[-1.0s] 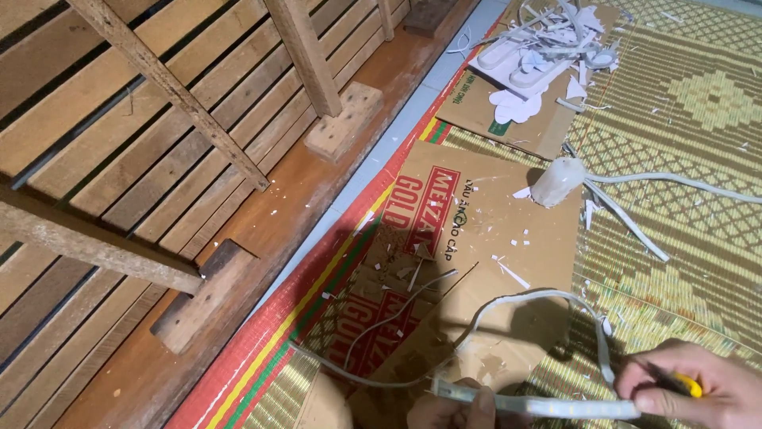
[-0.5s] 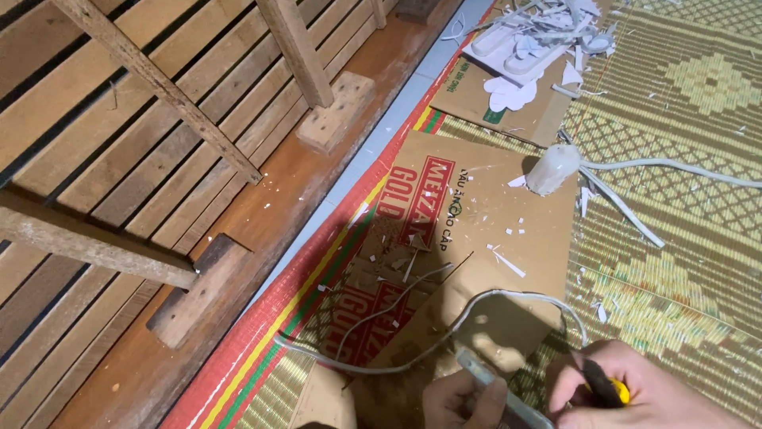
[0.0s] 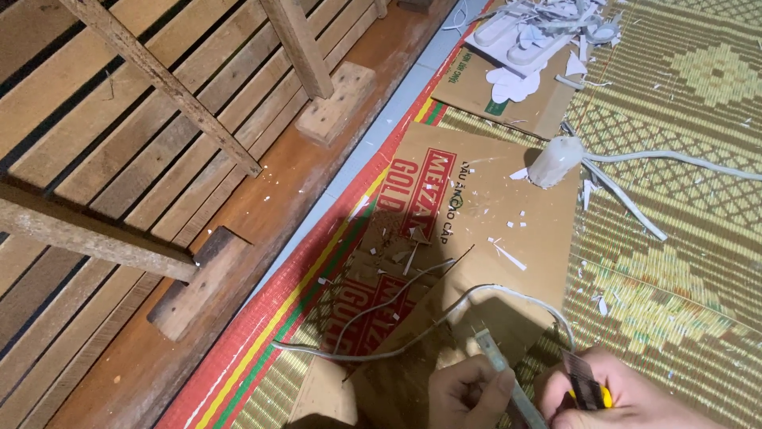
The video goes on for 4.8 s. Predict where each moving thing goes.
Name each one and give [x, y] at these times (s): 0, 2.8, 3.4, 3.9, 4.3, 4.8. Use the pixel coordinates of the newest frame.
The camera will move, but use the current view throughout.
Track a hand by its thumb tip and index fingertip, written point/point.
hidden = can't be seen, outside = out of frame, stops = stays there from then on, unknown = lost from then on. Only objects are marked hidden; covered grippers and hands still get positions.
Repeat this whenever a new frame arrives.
grey flat electrical cable: [510, 291] [507, 293] [508, 294] [523, 226] [503, 209] [500, 197]
yellow and black utility knife: [588, 389] [616, 382] [616, 397] [650, 343] [649, 345] [636, 365]
left hand: [506, 383]/[494, 404] [538, 416]/[532, 420] [533, 405]/[540, 403] [519, 402]/[518, 401] unknown
right hand: outside [565, 404]/[548, 392] [551, 416]/[536, 386] [573, 402]/[559, 397] [564, 403]/[562, 395] [568, 397]/[592, 415]

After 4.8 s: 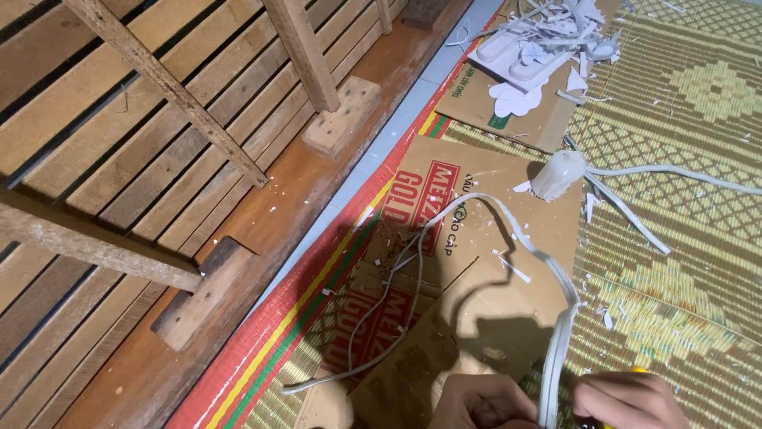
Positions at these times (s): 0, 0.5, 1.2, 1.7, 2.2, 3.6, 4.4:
yellow and black utility knife: [637, 373] [638, 374] [644, 379] [607, 420] [608, 421] [600, 398] [580, 380]
right hand: [570, 406]/[594, 424] [573, 411]/[590, 411] [568, 410]/[587, 416] [580, 419]/[603, 411] [579, 418]/[605, 412] [559, 419]/[564, 402] [559, 384]/[539, 378]

